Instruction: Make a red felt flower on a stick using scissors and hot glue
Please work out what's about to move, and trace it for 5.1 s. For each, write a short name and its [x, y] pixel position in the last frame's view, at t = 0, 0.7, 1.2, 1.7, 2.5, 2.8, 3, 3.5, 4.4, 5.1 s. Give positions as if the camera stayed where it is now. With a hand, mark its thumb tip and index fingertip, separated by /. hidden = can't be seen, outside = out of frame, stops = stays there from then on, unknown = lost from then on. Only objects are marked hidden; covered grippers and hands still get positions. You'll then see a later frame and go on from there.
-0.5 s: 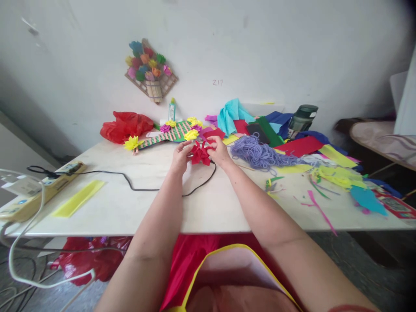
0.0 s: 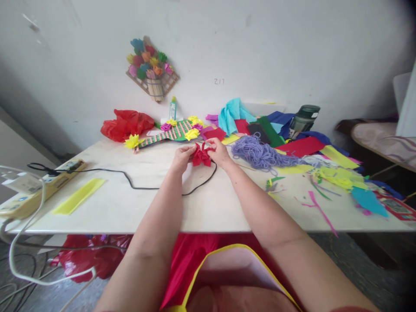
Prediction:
right hand: [208, 152]/[205, 143] [209, 144]/[207, 144] [203, 147]/[200, 149] [204, 147]/[200, 152] [205, 147]/[200, 150] [204, 147]/[200, 150] [205, 147]/[200, 149] [206, 146]/[201, 148] [206, 147]/[202, 148] [204, 149]/[200, 151]

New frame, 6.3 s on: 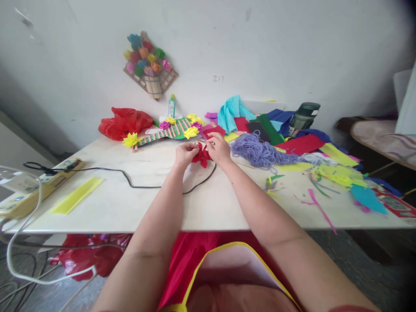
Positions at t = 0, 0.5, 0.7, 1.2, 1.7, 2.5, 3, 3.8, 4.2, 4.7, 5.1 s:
red felt flower: [202, 155] [199, 153] [198, 151] [195, 149] [197, 150] [199, 152] [201, 151] [200, 151] [195, 150] [196, 153] [198, 156]
thin wooden stick: [242, 165] hidden hidden hidden hidden [220, 141] [214, 144] [217, 143] [215, 145] [220, 141] [215, 146]
left hand: [200, 149]/[198, 149] [197, 147]/[194, 147] [195, 144]/[191, 146] [190, 143]/[187, 143] [191, 145]/[190, 143] [194, 147]/[194, 143] [197, 147]/[196, 139] [200, 151]/[196, 142] [196, 149]/[191, 142] [196, 153]/[194, 146] [194, 145]/[196, 145]
right hand: [208, 144]/[205, 146] [201, 147]/[204, 148] [222, 130]/[224, 131] [224, 152]/[223, 153] [226, 160]/[223, 157] [212, 146]/[217, 150] [209, 151]/[211, 152] [210, 142]/[208, 147] [209, 144]/[210, 150] [214, 137]/[214, 143] [208, 147]/[213, 151]

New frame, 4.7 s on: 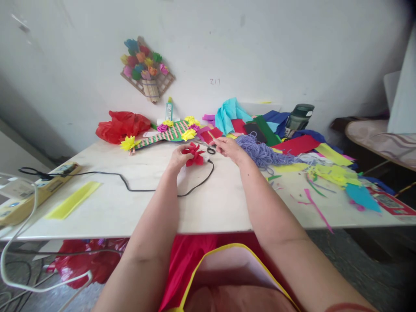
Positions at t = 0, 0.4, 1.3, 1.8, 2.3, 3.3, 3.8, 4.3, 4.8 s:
red felt flower: [194, 155] [196, 159] [196, 161] [196, 161] [196, 161] [195, 159] [195, 159] [197, 161] [197, 171]
thin wooden stick: [217, 143] [213, 148] [210, 149] [209, 150] [208, 149] [209, 145] [212, 148] [213, 147] [216, 140]
left hand: [193, 155]/[192, 148] [191, 147]/[194, 147] [198, 143]/[193, 153] [194, 140]/[193, 148] [202, 145]/[200, 152] [192, 140]/[188, 147] [195, 141]/[188, 145] [202, 142]/[198, 151] [200, 146]/[195, 149]
right hand: [211, 139]/[211, 145] [206, 149]/[211, 153] [200, 150]/[204, 154] [199, 147]/[206, 155] [200, 148]/[209, 154] [201, 146]/[204, 148] [198, 151]/[198, 147] [196, 137]/[202, 145] [203, 138]/[203, 140]

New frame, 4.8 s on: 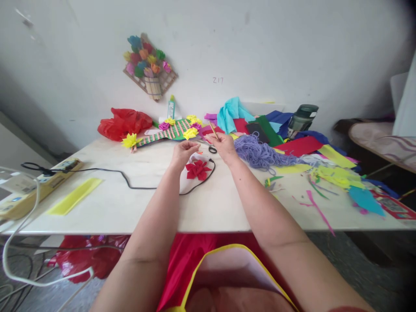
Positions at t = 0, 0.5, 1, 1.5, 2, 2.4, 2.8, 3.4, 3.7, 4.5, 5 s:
red felt flower: [198, 170] [198, 170] [198, 170] [198, 170] [198, 170] [198, 170] [197, 160] [199, 159] [198, 159] [193, 157] [192, 157]
thin wooden stick: [218, 140] [214, 141] [217, 142] [216, 144] [211, 153] [209, 155] [210, 149] [211, 146] [209, 146] [208, 147] [210, 152]
left hand: [202, 145]/[196, 148] [184, 131]/[180, 148] [180, 135]/[177, 145] unknown
right hand: [205, 136]/[205, 139] [205, 139]/[206, 146] [211, 144]/[212, 143] [211, 146]/[212, 150] [209, 162]/[206, 162] [207, 164]/[204, 165] [206, 152]/[204, 152] [208, 150]/[207, 151] [208, 150]/[206, 151] [203, 148]/[211, 155] [206, 152]/[213, 158]

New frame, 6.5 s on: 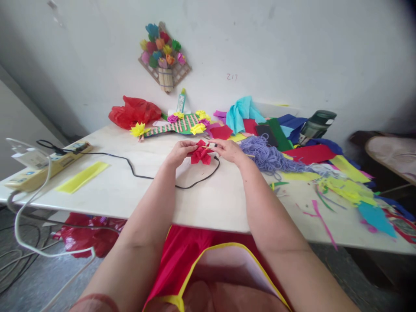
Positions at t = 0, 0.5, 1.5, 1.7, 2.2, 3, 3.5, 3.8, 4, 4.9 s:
thin wooden stick: [218, 148] [218, 148] [213, 149] [213, 149] [214, 149] [215, 150] [222, 152] [227, 153] stops
right hand: [213, 149]/[207, 141] [213, 148]/[207, 142] [209, 150]/[200, 143] [208, 150]/[199, 143] [206, 150]/[198, 144] [209, 150]/[198, 145] [205, 147]/[200, 146] [205, 148]/[202, 148] [204, 148]/[201, 149] [208, 146]/[206, 152]

